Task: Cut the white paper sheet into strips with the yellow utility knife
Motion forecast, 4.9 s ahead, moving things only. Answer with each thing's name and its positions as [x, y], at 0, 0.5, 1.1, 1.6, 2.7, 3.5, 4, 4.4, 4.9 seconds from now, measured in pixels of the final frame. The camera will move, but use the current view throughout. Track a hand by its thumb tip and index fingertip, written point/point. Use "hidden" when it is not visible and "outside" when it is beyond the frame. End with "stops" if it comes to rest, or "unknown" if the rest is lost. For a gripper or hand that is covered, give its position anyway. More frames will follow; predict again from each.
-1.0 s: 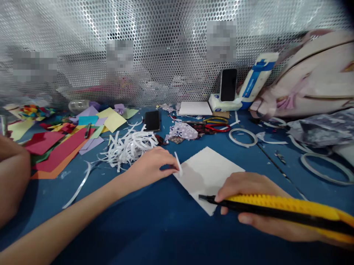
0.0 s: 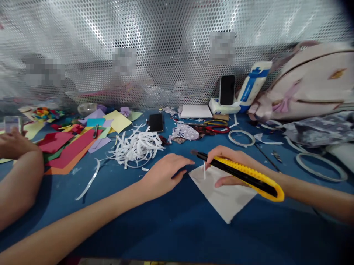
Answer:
yellow utility knife: [241, 172] [229, 177] [228, 156] [229, 153] [233, 144] [237, 126] [232, 136] [231, 140] [231, 140]
white paper sheet: [226, 188] [225, 194] [229, 190] [229, 186] [234, 184] stops
thin white paper strip: [205, 171] [207, 165] [211, 158] [208, 155] [209, 144] [195, 147] stops
left hand: [183, 170]/[194, 166] [178, 172]/[190, 173] [180, 174]/[190, 175] [182, 177]/[193, 169] [189, 193]/[194, 169] [190, 192]/[195, 169] [190, 184]/[194, 172] [192, 191]/[196, 175] [195, 194]/[198, 180]
right hand: [213, 187]/[208, 167] [197, 177]/[203, 173] [197, 155]/[204, 150] [198, 156]/[204, 146] [199, 146]/[207, 136] [209, 125]/[210, 124] [210, 135]/[211, 135] [209, 140]/[209, 138] [209, 141]/[209, 139]

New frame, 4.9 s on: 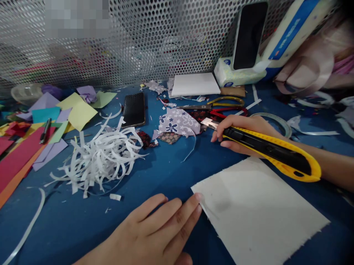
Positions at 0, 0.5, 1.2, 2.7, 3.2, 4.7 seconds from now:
yellow utility knife: [263, 146] [263, 147] [263, 148] hidden [292, 156] [291, 169]
white paper sheet: [257, 211] [257, 211] [257, 211] [256, 226] [258, 227] [209, 197]
left hand: [195, 254]/[199, 214] [194, 253]/[203, 217] [198, 256]/[206, 221] [172, 264]/[190, 235] outside/[194, 237] [157, 213]/[164, 175]

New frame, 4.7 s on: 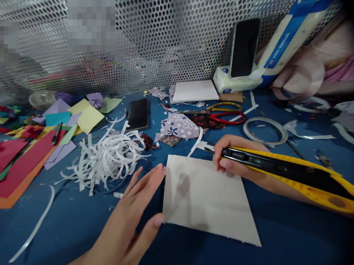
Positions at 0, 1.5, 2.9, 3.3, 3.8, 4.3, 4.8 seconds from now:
yellow utility knife: [279, 168] [292, 167] [284, 177] [294, 174] outside hidden [265, 142]
white paper sheet: [207, 197] [224, 202] [218, 216] [211, 199] [209, 239] [214, 260] [226, 256]
left hand: [157, 209]/[164, 173] [191, 246]/[186, 176] [167, 198]/[162, 151] [185, 234]/[165, 157] [164, 218]/[157, 156] [171, 208]/[164, 157] [181, 205]/[188, 160]
right hand: [216, 161]/[218, 159] [218, 153]/[217, 157] [218, 161]/[220, 165] [225, 156]/[226, 161] [239, 203]/[242, 215] unknown

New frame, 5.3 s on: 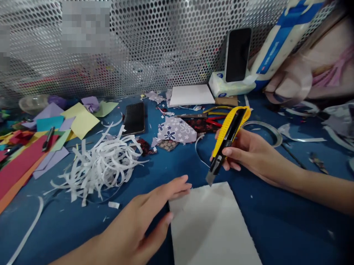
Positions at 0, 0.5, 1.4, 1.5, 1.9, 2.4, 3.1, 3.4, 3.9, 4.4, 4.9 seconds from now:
yellow utility knife: [228, 138] [229, 139] [232, 136] [232, 136] [238, 129] [234, 137] [233, 138] [232, 138] [228, 141] stops
white paper sheet: [210, 230] [206, 211] [207, 207] [207, 206] [207, 208] [206, 212] [206, 212] [206, 212] [206, 214] [205, 217] [205, 218]
left hand: [167, 214]/[186, 181] [168, 213]/[188, 183] [170, 211]/[191, 179] [171, 214]/[192, 180] [170, 213]/[192, 180] [167, 214]/[192, 182] [167, 211]/[193, 184] [168, 212]/[194, 184] stops
right hand: [215, 156]/[220, 144] [213, 158]/[219, 147] [215, 152]/[220, 143] [216, 150]/[220, 143] [221, 140]/[227, 138] [220, 149]/[225, 145] [216, 159]/[222, 146] [216, 159]/[222, 148] [213, 159]/[220, 150] [216, 161]/[222, 150] [215, 162]/[219, 149]

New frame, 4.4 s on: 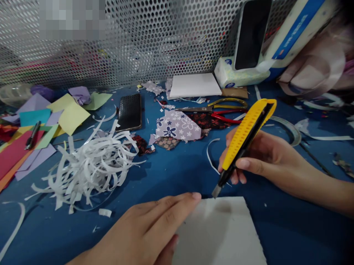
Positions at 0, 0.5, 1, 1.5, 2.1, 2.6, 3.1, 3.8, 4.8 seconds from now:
yellow utility knife: [243, 142] [242, 143] [239, 145] [238, 146] [238, 148] [237, 148] [235, 149] [242, 147] [243, 150]
white paper sheet: [216, 243] [215, 243] [215, 248] [215, 249] [215, 251] stops
left hand: [172, 226]/[203, 197] [174, 228]/[203, 197] [173, 230]/[204, 199] [180, 234]/[204, 196] [190, 247]/[205, 197] [182, 241]/[203, 200] [179, 245]/[203, 203] [180, 239]/[202, 198] [180, 240]/[204, 200]
right hand: [228, 167]/[233, 151] [225, 167]/[229, 149] [227, 171]/[228, 152] [228, 170]/[227, 152] [232, 174]/[230, 159] [232, 173]/[230, 162] [223, 178]/[232, 161] [224, 178]/[234, 161] [228, 182]/[230, 167]

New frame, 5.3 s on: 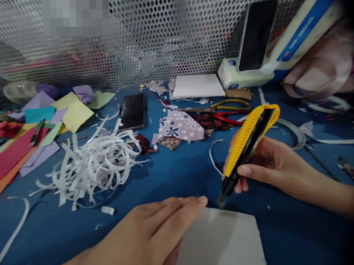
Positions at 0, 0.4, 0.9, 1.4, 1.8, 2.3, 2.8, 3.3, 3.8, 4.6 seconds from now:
yellow utility knife: [246, 149] [245, 149] [243, 151] [243, 149] [242, 150] [242, 150] [242, 151] [241, 152] [240, 154] [243, 177]
left hand: [184, 242]/[207, 199] [189, 242]/[209, 195] [185, 245]/[210, 203] [184, 242]/[209, 201] [183, 243]/[205, 201] [185, 243]/[207, 199] [183, 242]/[207, 202] [183, 240]/[206, 199] [184, 242]/[207, 201] [174, 242]/[215, 224]
right hand: [231, 173]/[235, 161] [233, 174]/[234, 163] [235, 178]/[238, 166] [234, 171]/[237, 159] [233, 171]/[237, 162] [235, 172]/[236, 166] [235, 171]/[235, 165] [238, 171]/[236, 167] [239, 181]/[237, 169] [233, 186]/[212, 168]

